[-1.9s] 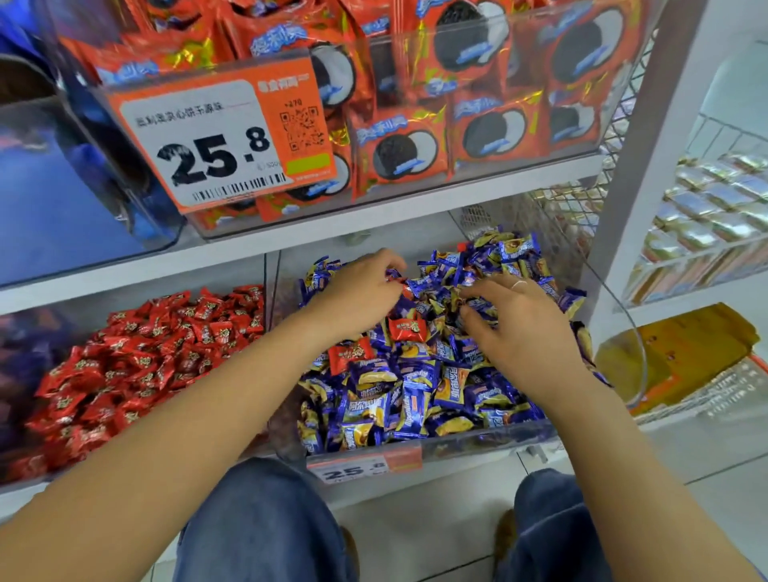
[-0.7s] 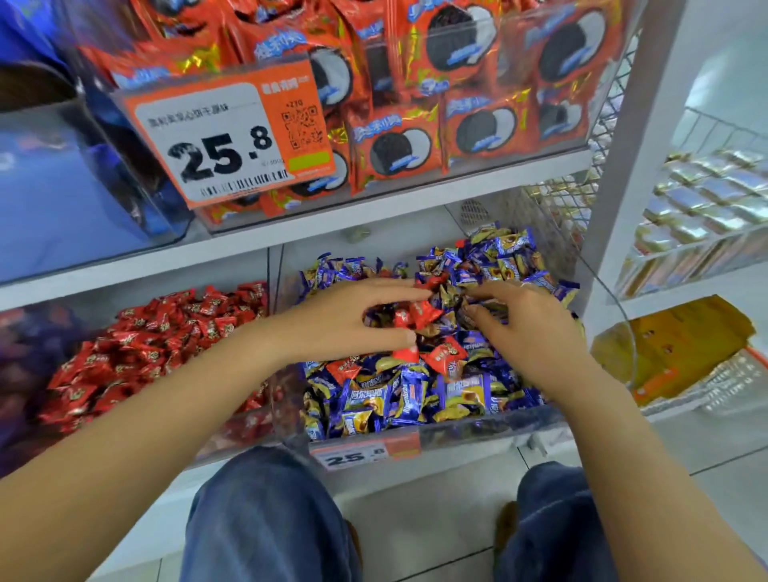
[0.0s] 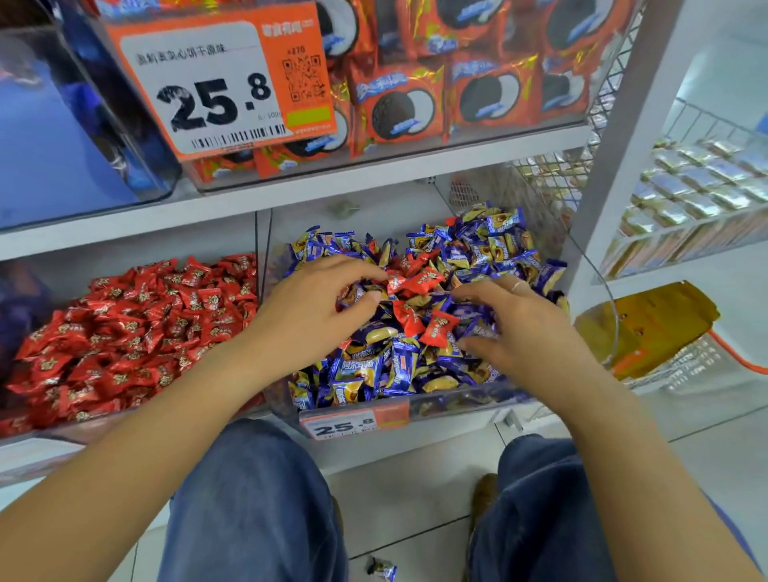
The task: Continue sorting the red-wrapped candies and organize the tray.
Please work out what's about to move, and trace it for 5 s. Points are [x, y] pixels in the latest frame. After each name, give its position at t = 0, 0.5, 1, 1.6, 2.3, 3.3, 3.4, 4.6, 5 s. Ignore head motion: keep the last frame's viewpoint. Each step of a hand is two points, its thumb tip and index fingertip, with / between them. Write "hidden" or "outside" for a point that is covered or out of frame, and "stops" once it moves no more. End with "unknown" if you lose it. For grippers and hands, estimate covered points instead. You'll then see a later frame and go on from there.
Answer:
handful of red-wrapped candies: [394, 283] [413, 268] [351, 259] [344, 313] [344, 341] [352, 262] [345, 256] [374, 278] [366, 274]
handful of red-wrapped candies: [438, 328] [440, 314] [489, 286] [425, 279] [419, 278] [402, 256] [409, 250] [405, 283] [392, 283]
left hand: [380, 288]/[389, 269] [435, 272]/[434, 251] [354, 255]/[371, 249] [358, 305]/[363, 257] [359, 340]/[371, 300] [357, 265]/[358, 258] [351, 253]/[346, 252] [374, 279]/[358, 275] [371, 272]/[356, 269]
right hand: [454, 340]/[448, 283] [405, 335]/[417, 305] [477, 279]/[455, 275] [418, 291]/[417, 271] [401, 284]/[407, 274] [387, 267]/[390, 251] [394, 264]/[404, 256] [406, 295]/[380, 254] [399, 284]/[373, 267]

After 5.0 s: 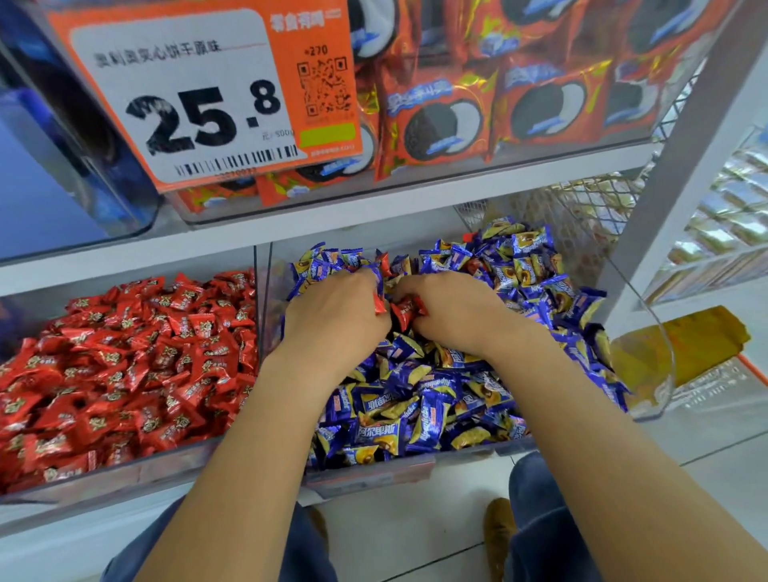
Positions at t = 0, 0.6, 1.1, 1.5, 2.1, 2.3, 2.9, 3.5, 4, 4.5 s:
handful of red-wrapped candies: [379, 302] [246, 326] [92, 367] [46, 354] hidden hidden hidden hidden hidden hidden
handful of red-wrapped candies: [407, 310] [394, 307] [288, 305] [109, 335] hidden hidden hidden hidden hidden hidden
handful of red-wrapped candies: hidden hidden hidden hidden hidden hidden [422, 285] [573, 270] [542, 266] [568, 272]
left hand: [385, 300]/[369, 297] [278, 310]/[261, 312] [126, 345]/[114, 348] [78, 315]/[85, 327] [148, 319]/[159, 306] [268, 324]/[283, 308] [438, 295]/[415, 242] [453, 326]/[430, 251] [428, 295]/[456, 266] [444, 331]/[461, 290]
right hand: [416, 312]/[385, 291] [374, 308]/[368, 296] [275, 316]/[265, 303] [91, 355]/[105, 346] [320, 313]/[305, 310] [423, 305]/[409, 304] [440, 280]/[423, 279] [564, 264]/[537, 259] [535, 263]/[508, 250] [559, 270]/[534, 260]

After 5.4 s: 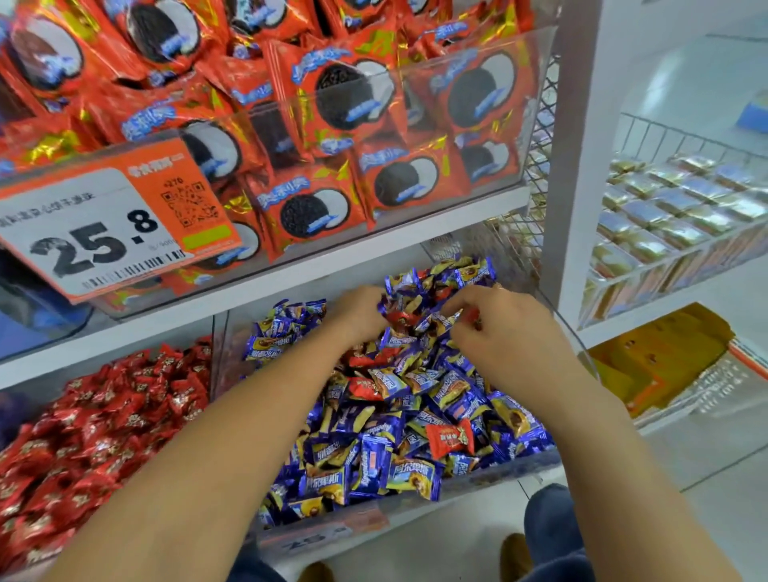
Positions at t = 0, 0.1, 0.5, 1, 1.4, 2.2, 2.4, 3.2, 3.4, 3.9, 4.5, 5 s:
handful of red-wrapped candies: [473, 316] [466, 316] [477, 324] [456, 428] [456, 357] [483, 406] [460, 378] hidden hidden hidden hidden [380, 336]
handful of red-wrapped candies: hidden hidden hidden [361, 393] [263, 359] [276, 399] [311, 374] [321, 337] [344, 322] [368, 348] [326, 354] [328, 354]
left hand: [379, 317]/[387, 309] [387, 311]/[383, 303] [367, 397]/[371, 351] [388, 392]/[379, 364] [281, 357]/[285, 325] [285, 386]/[281, 377] [330, 364]/[332, 362] [335, 344]/[313, 341] [338, 327]/[339, 318] [353, 353]/[358, 354] [330, 356]/[329, 338] [332, 354]/[330, 340]
right hand: [458, 313]/[440, 307] [455, 316]/[437, 307] [471, 327]/[445, 322] [432, 463]/[432, 429] [410, 366]/[431, 367] [457, 422]/[448, 410] [439, 378]/[430, 382] [394, 322]/[399, 335] [392, 326]/[385, 326] [412, 330]/[411, 326] [404, 332]/[380, 307] [384, 341]/[362, 324]

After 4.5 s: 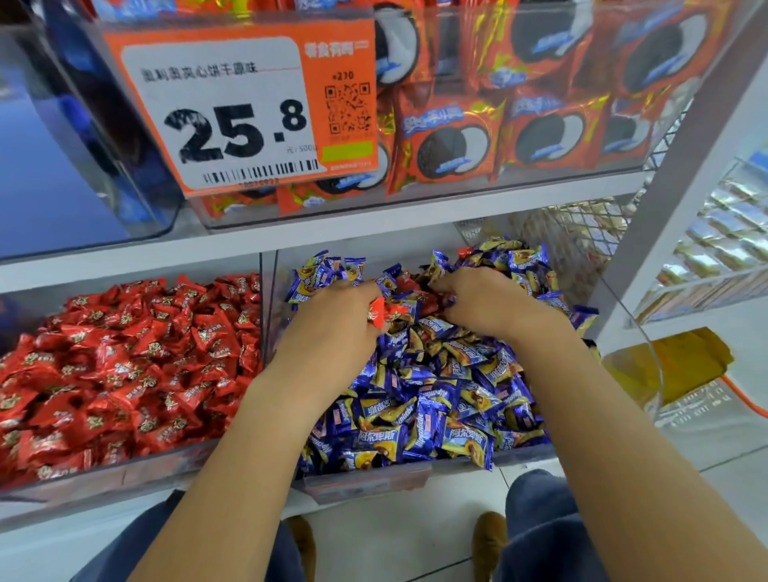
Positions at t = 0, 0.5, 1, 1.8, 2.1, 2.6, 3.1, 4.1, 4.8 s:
handful of red-wrapped candies: hidden [421, 305] [479, 303] [420, 316] [418, 318] [472, 288] [213, 341] hidden hidden
handful of red-wrapped candies: [379, 312] [383, 312] [373, 309] [372, 310] [372, 313] [355, 306] [138, 336] hidden hidden
left hand: [386, 314]/[383, 297] [388, 313]/[385, 299] [382, 314]/[376, 295] [380, 310]/[376, 298] [382, 312]/[377, 295] [372, 311]/[367, 285] [177, 333]/[164, 346] [267, 323]/[287, 308] [441, 350]/[440, 309]
right hand: [450, 305]/[425, 276] [427, 310]/[403, 290] [462, 309]/[451, 313] [424, 325]/[415, 308] [429, 317]/[420, 305] [461, 289]/[462, 297] [192, 350]/[198, 355] [474, 337]/[454, 332] [626, 319]/[616, 304]

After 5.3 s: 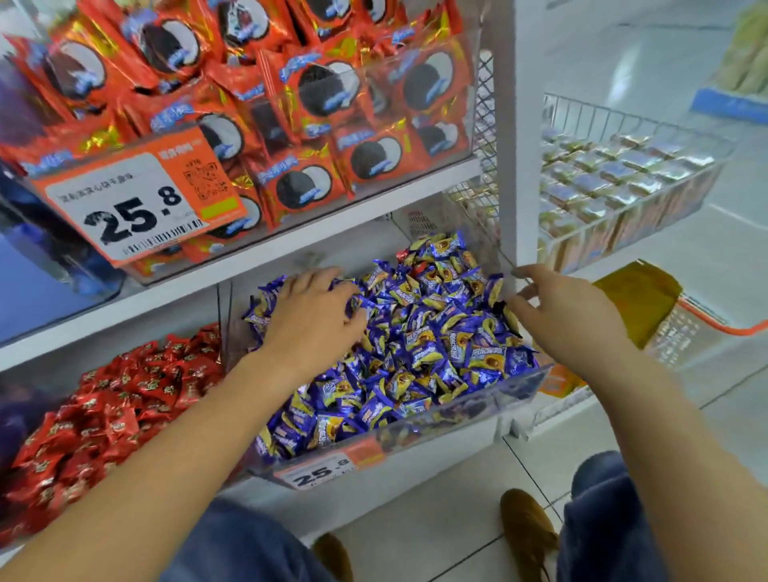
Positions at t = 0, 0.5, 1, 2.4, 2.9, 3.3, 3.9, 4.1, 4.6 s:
left hand: [365, 303]/[358, 277] [461, 251]/[427, 238] [445, 285]/[446, 269] [443, 299]/[450, 279] [386, 313]/[404, 299] [399, 280]/[396, 266] [430, 301]/[443, 291] [427, 300]/[433, 300] [361, 316]/[373, 285]
right hand: [504, 281]/[511, 260] [513, 269]/[510, 285] [518, 275]/[513, 286] [517, 274]/[509, 279] [521, 276]/[516, 284] [520, 279]/[511, 282] [523, 281]/[514, 284] [526, 284]/[516, 289] [473, 292]/[472, 307]

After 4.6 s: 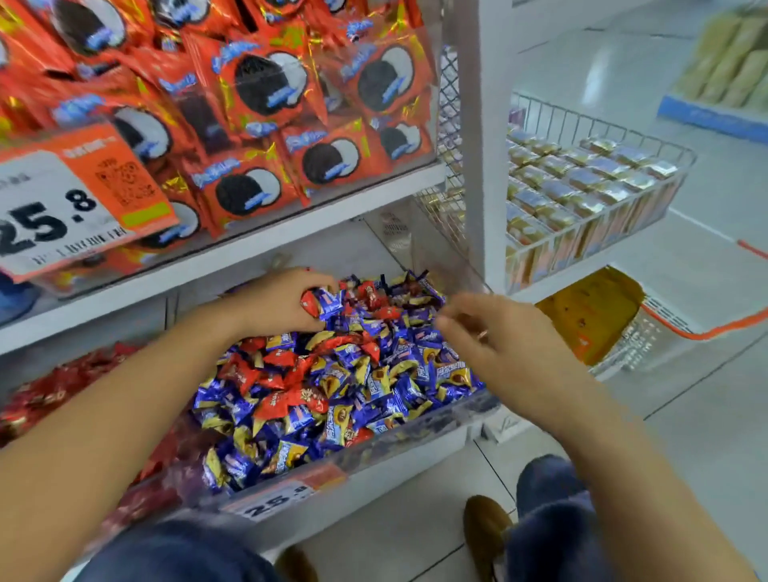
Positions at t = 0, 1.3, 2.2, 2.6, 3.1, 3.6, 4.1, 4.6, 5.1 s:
handful of red-wrapped candies: hidden hidden hidden hidden [265, 327] [249, 324] [232, 336] [273, 340] [267, 338]
handful of red-wrapped candies: hidden hidden hidden hidden hidden [314, 330] [322, 332] [323, 328] [338, 281]
left hand: [324, 326]/[338, 292] [380, 284]/[378, 284] [353, 321]/[368, 295] [332, 383]/[347, 322] [242, 312]/[256, 300] [258, 315]/[260, 285] [233, 333]/[249, 300] [265, 348]/[289, 313] [262, 327]/[270, 302]
right hand: [435, 307]/[435, 322] [473, 299]/[479, 273] [490, 298]/[477, 268] [453, 291]/[459, 274] [360, 330]/[352, 319] [332, 326]/[319, 310] [325, 338]/[303, 317] [319, 330]/[317, 330] [343, 285]/[353, 302]

